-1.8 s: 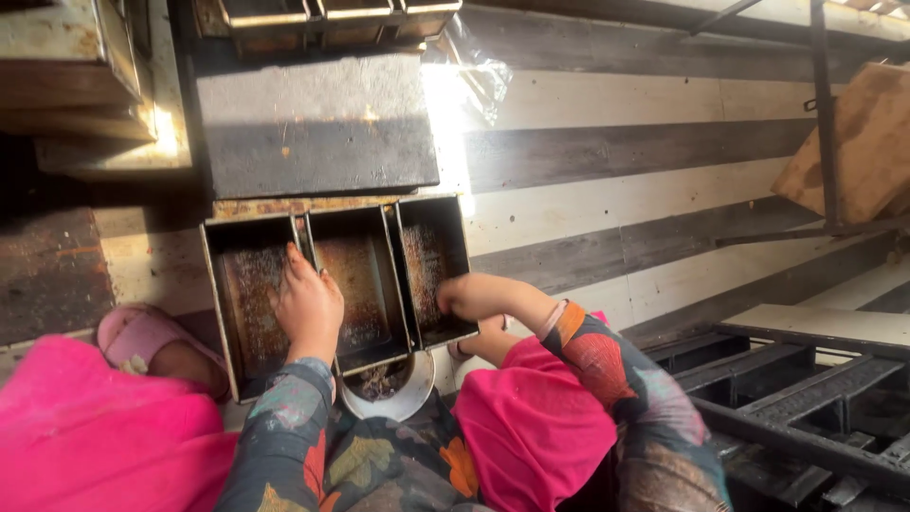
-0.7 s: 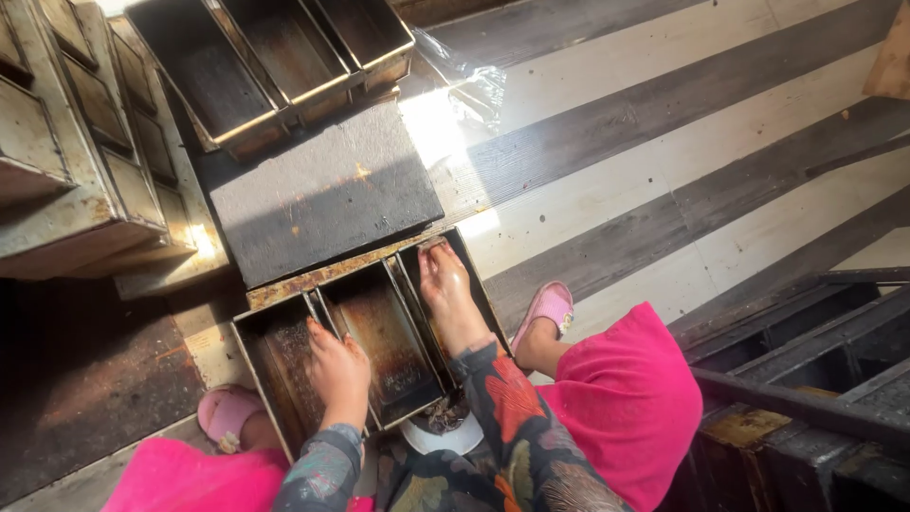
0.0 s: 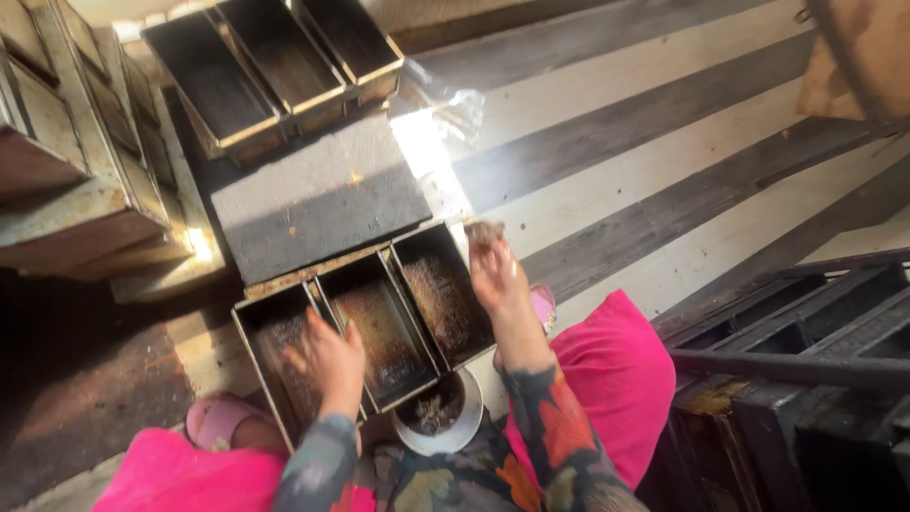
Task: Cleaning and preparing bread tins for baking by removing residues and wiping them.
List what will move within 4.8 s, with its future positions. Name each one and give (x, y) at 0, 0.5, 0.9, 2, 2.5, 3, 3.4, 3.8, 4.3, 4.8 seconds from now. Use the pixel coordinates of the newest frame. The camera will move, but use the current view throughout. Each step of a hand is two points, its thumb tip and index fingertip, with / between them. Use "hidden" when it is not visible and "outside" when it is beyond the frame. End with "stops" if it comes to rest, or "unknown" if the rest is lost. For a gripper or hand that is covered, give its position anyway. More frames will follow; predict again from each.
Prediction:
three-compartment metal bread tin: (373, 330) (381, 324) (386, 320) (376, 324) (377, 321) (380, 318) (392, 321) (387, 325) stops
small greasy wiping rag: (485, 232) (366, 278) (363, 273) (371, 268) hidden hidden hidden (401, 388) (419, 371) (410, 332)
left hand: (349, 328)/(307, 311) (293, 381)/(270, 364) (295, 376)/(275, 359) (290, 374)/(265, 360) (289, 377)/(265, 363) (289, 370)/(265, 354) (296, 368)/(276, 350) (293, 372)/(273, 352) stops
right hand: (493, 234)/(494, 221) (368, 280)/(371, 272) (353, 280)/(358, 274) (381, 269)/(376, 264) (305, 286)/(330, 290) (374, 369)/(370, 355) (345, 366)/(366, 337) (401, 399)/(392, 391) (426, 378)/(421, 376) (425, 363)/(428, 361)

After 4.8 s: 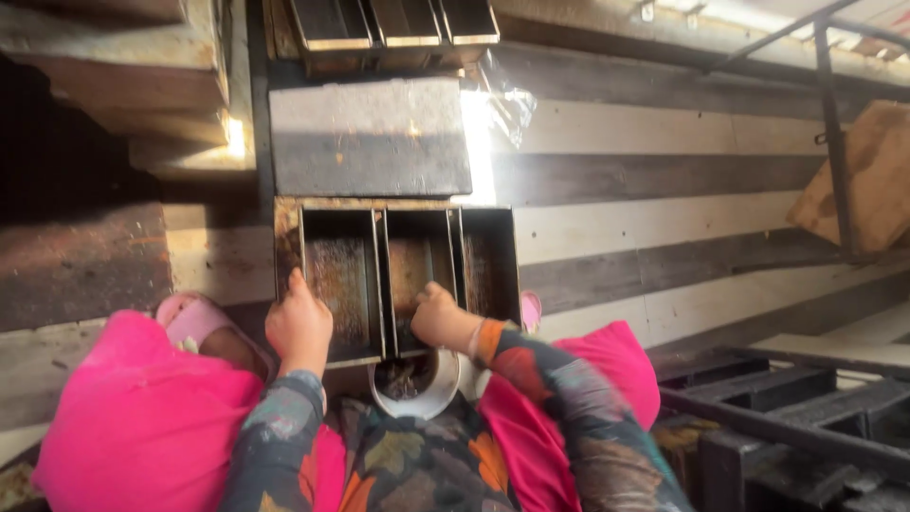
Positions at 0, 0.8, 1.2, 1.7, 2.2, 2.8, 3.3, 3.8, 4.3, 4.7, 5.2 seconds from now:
three-compartment metal bread tin: (415, 282) (417, 284) (420, 284) (420, 281) (419, 278) (420, 277) (426, 287) (429, 290) (430, 281) (438, 286) (434, 291)
small greasy wiping rag: (427, 298) (429, 245) (449, 241) (441, 323) hidden hidden (405, 316) (404, 343) (408, 313) hidden hidden
left hand: (312, 297)/(295, 272) (315, 302)/(300, 276) (315, 303)/(303, 276) (319, 297)/(306, 272) (320, 292)/(307, 266) (320, 296)/(306, 268) (325, 296)/(313, 269) (328, 296)/(316, 268) (340, 295)/(322, 276) (345, 296)/(329, 278) (349, 303)/(334, 277)
right hand: (434, 333)/(435, 332) (435, 293)/(434, 274) (457, 284)/(457, 277) (457, 319)/(444, 320) (404, 265)/(392, 250) (402, 253)/(403, 245) (408, 330)/(403, 329) (414, 346)/(409, 343) (408, 326)/(397, 302) (372, 258)/(373, 245) (405, 292)/(409, 289)

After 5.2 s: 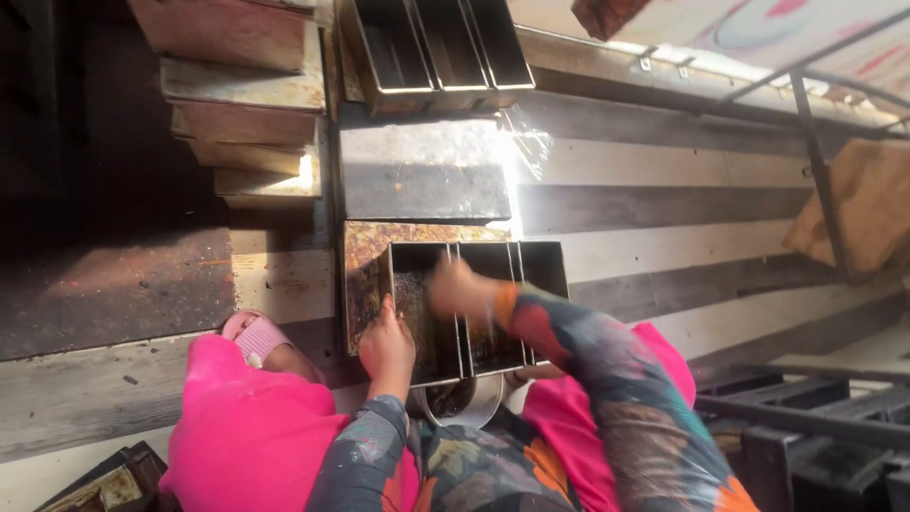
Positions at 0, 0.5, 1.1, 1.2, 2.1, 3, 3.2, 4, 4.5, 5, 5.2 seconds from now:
three-compartment metal bread tin: (481, 307) (490, 307) (488, 313) (489, 316) (478, 323) (481, 313) (485, 313) (498, 312) (496, 320) (505, 318) (503, 316)
small greasy wiping rag: hidden hidden (401, 377) (403, 378) (419, 379) (396, 302) (390, 286) (416, 394) (414, 284) stops
left hand: (402, 319)/(389, 295) (404, 311)/(391, 290) (400, 309)/(390, 285) (402, 309)/(391, 284) (391, 320)/(380, 299) (390, 334)/(378, 318) (392, 331)/(382, 315) (404, 324)/(393, 306) (407, 332)/(395, 311) (416, 328)/(404, 307) (419, 327)/(407, 308)
right hand: (448, 311)/(450, 308) (475, 375)/(466, 374) (410, 385)/(397, 382) (401, 381)/(395, 378) (438, 375)/(424, 374) (396, 361)/(393, 361) (393, 295)/(382, 277) (426, 400)/(425, 398) (426, 279)/(437, 285) (409, 284)/(409, 279) (416, 293)/(412, 284)

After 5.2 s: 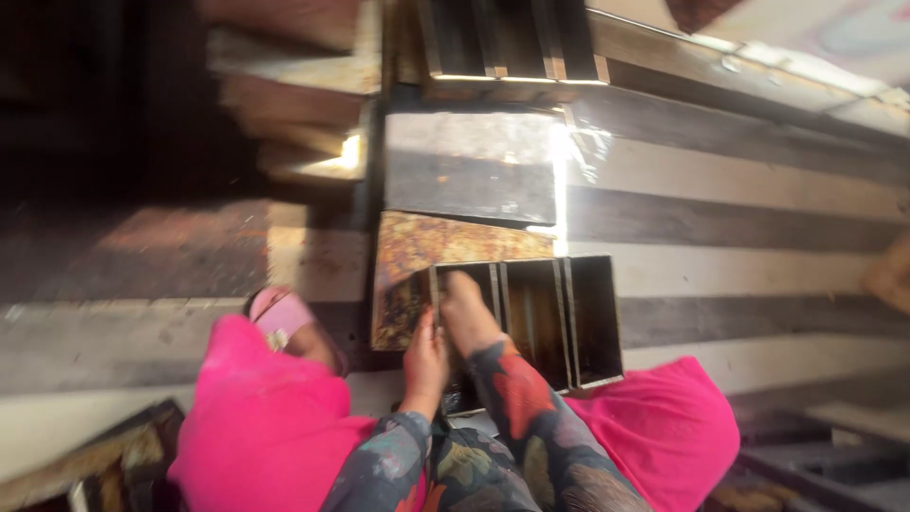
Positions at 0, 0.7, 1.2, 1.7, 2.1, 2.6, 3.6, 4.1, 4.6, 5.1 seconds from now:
three-compartment metal bread tin: (529, 329) (524, 329) (522, 325) (522, 321) (524, 319) (524, 321) (519, 315) (513, 316) (507, 309) (476, 312)
small greasy wiping rag: (439, 281) (433, 279) (461, 265) (466, 262) (453, 264) (445, 278) hidden hidden (484, 331) hidden
left hand: (439, 328)/(429, 306) (434, 329)/(424, 301) (432, 329)/(419, 301) (431, 323)/(419, 295) (428, 322)/(420, 298) (428, 322)/(420, 299) (425, 321)/(415, 301) (420, 319)/(409, 297) (421, 317)/(407, 288) (388, 315)/(373, 288)
right hand: (441, 292)/(437, 281) (439, 264)/(434, 262) (460, 260)/(456, 257) (466, 265)/(467, 256) (452, 266)/(452, 257) (443, 289)/(454, 268) (434, 305)/(431, 300) (431, 301)/(430, 290) (489, 340)/(480, 330) (466, 288)/(465, 269)

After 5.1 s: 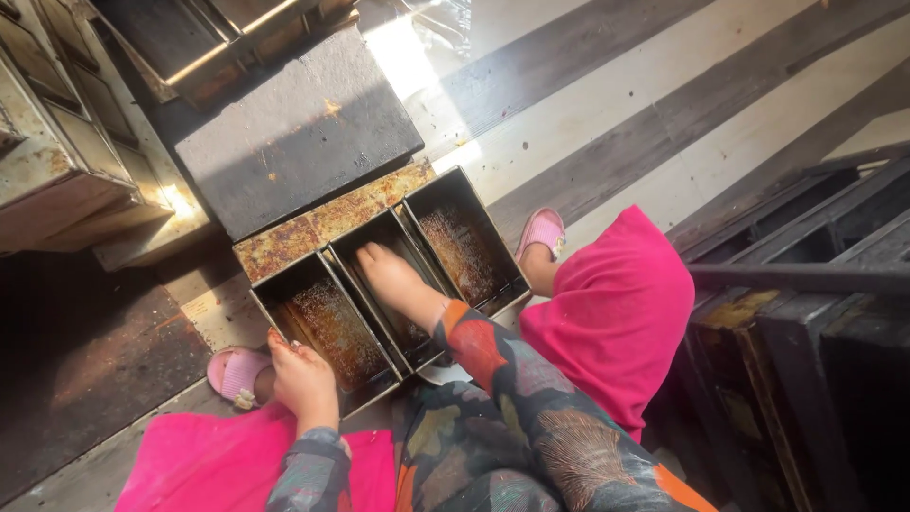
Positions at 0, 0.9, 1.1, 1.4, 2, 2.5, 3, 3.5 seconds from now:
three-compartment metal bread tin: (391, 287) (385, 308) (400, 312) (403, 310) (409, 289) (416, 287) (410, 299) (387, 346)
left hand: (298, 348)/(268, 333) (298, 342)/(271, 324) (302, 338)/(276, 318) (300, 338)/(273, 320) (297, 340)/(269, 322) (298, 341)/(271, 324) (297, 332)/(268, 314) (302, 336)/(276, 317)
right hand: (373, 268)/(361, 250) (415, 318)/(417, 317) (424, 339)/(421, 339) (477, 296)/(471, 285) (439, 227)/(428, 221) (460, 250)/(462, 251) (482, 312)/(481, 306) (491, 302)/(488, 298)

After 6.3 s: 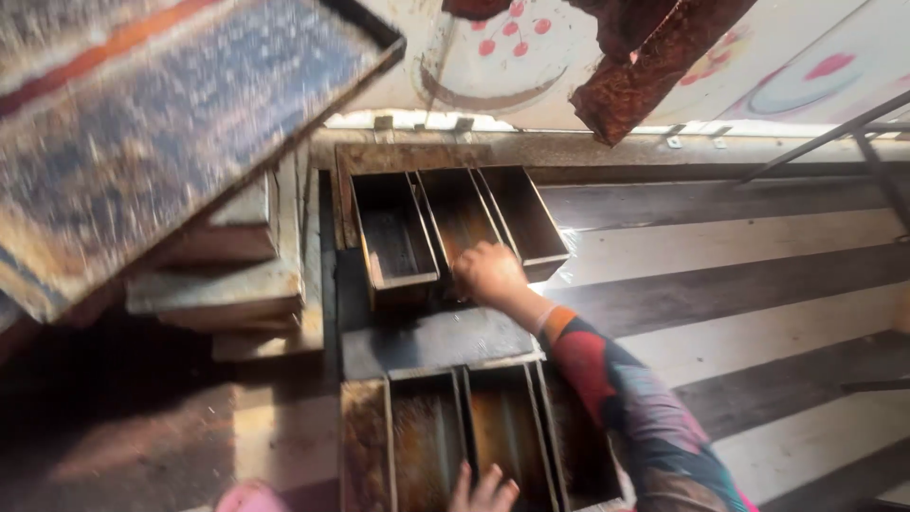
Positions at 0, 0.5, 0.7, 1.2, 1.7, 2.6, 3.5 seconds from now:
three-compartment metal bread tin: (500, 441) (478, 369) (450, 342) (470, 277) stops
three-compartment metal bread tin: (458, 228) (527, 284) (580, 318) (609, 490) (460, 483) (450, 447) (451, 433)
small greasy wiping rag: (461, 289) (571, 256) (670, 296) (591, 454) outside outside hidden
left hand: (514, 506)/(501, 491) (466, 435)/(467, 425) (452, 394)/(458, 370) outside outside outside/(438, 510) outside/(438, 506)
right hand: (471, 275)/(465, 265) (580, 254)/(568, 245) (669, 302)/(655, 275) (587, 426)/(578, 423) outside outside outside

